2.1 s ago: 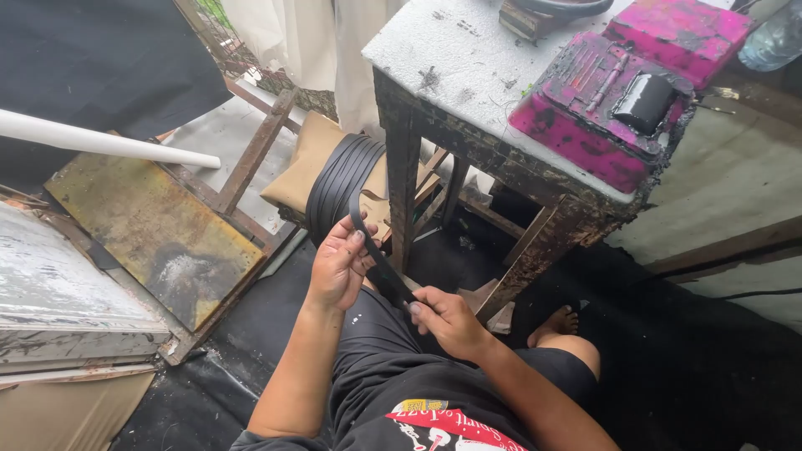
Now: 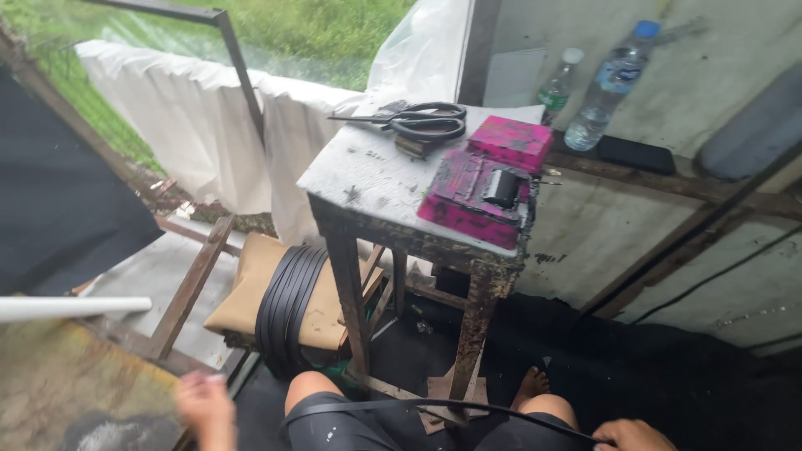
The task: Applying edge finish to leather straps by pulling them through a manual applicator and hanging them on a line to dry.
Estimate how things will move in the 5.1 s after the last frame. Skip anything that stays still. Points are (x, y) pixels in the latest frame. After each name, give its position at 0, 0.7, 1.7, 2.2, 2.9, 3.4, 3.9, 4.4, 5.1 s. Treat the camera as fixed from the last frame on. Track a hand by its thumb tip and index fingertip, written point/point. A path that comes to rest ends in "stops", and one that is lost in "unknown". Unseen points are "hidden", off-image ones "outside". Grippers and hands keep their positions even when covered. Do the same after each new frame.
black leather strap: (457, 405) (477, 352) (415, 188) (399, 134) (395, 140) (395, 161) (389, 194) (351, 205) (388, 197)
black scissors: (407, 121) (407, 121) (407, 121) (407, 121) (407, 121) (407, 121) (407, 121) (411, 123) (509, 78)
left hand: (217, 376)/(200, 373) (430, 369)/(436, 359) (329, 198)/(335, 181) (328, 123)/(322, 115) (318, 123)/(321, 118) (329, 154)/(340, 137) (386, 166)/(395, 151) (340, 169)/(340, 143) (395, 214)/(369, 143)
right hand: (596, 444)/(591, 446) (550, 353)/(536, 338) (542, 208)/(536, 203) (515, 170)/(502, 173) (499, 172)/(482, 175) (516, 161)/(495, 165) (446, 62)/(438, 76) (455, 122)/(439, 115) (529, 117)/(535, 108)

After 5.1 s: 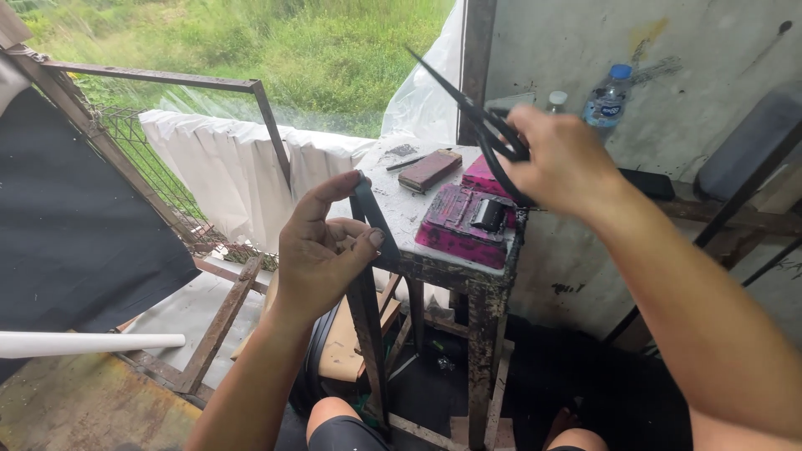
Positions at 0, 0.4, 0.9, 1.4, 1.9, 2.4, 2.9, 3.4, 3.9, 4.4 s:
black leather strap: (373, 223) (421, 242) (435, 250) (437, 251) (444, 259) (384, 246) (348, 251) (331, 254) (363, 239) (373, 191)
black scissors: (479, 123) (485, 343) (482, 344) (477, 338) (476, 335) (526, 313) (506, 134) (426, 157) (432, 158) (439, 159)
left hand: (379, 237)/(357, 179) (427, 260)/(402, 192) (442, 271)/(414, 202) (445, 273)/(417, 206) (451, 284)/(430, 218) (362, 249)/(363, 199) (330, 252)/(336, 231) (325, 235)/(331, 224) (364, 222)/(374, 215) (330, 247)/(343, 232)
right hand: (499, 154)/(505, 146) (475, 400)/(458, 332) (476, 401)/(453, 338) (456, 376)/(455, 337) (452, 363)/(454, 329) (506, 375)/(507, 310) (503, 163)/(521, 143) (441, 159)/(442, 148) (363, 197)/(344, 152) (477, 70)/(473, 57)

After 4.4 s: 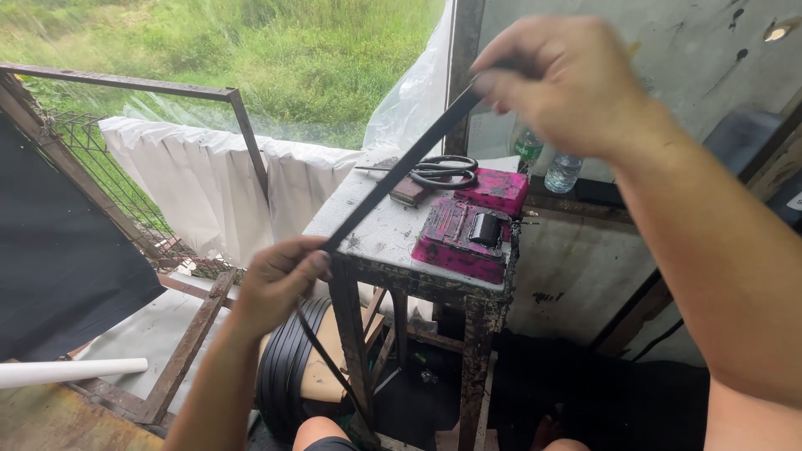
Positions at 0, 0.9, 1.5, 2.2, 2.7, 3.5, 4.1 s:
black leather strap: (370, 203) (343, 191) (437, 201) (441, 205) (437, 208) (479, 221) (495, 224)
left hand: (321, 261)/(335, 245) (303, 190)/(305, 170) (421, 201)/(428, 191) (417, 202)/(422, 193) (411, 203)/(416, 197) (453, 221)/(465, 215) (458, 223)/(467, 217)
right hand: (478, 82)/(474, 70) (493, 185)/(480, 188) (482, 201)/(471, 204) (483, 212)/(467, 213) (479, 213)/(465, 213) (532, 226)/(520, 227) (566, 235)/(555, 234)

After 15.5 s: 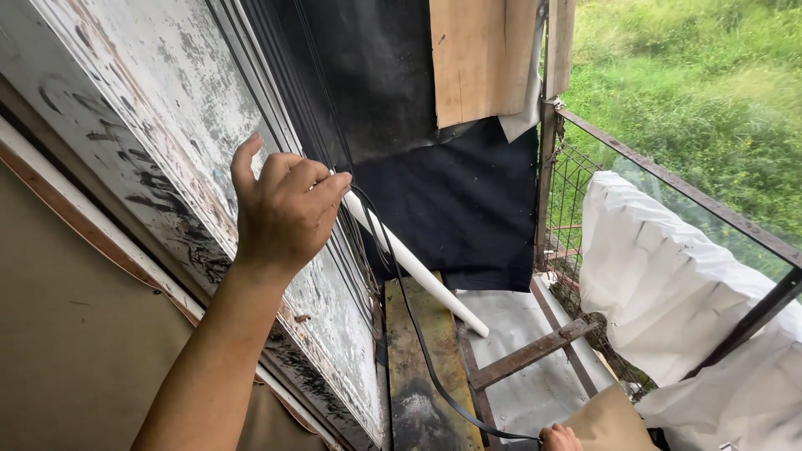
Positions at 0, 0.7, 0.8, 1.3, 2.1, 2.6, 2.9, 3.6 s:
black leather strap: (420, 338) (437, 186) (460, 190) (428, 169) (406, 149) (393, 122) (388, 106) (356, 86)
left hand: (344, 179)/(346, 181) (378, 91)/(374, 104) (383, 80)/(382, 98) (388, 81)/(389, 77) outside outside outside outside
right hand: (544, 441)/(539, 439) (480, 228)/(478, 225) (468, 177)/(466, 172) (403, 105)/(403, 95) (382, 69)/(381, 64) outside outside outside

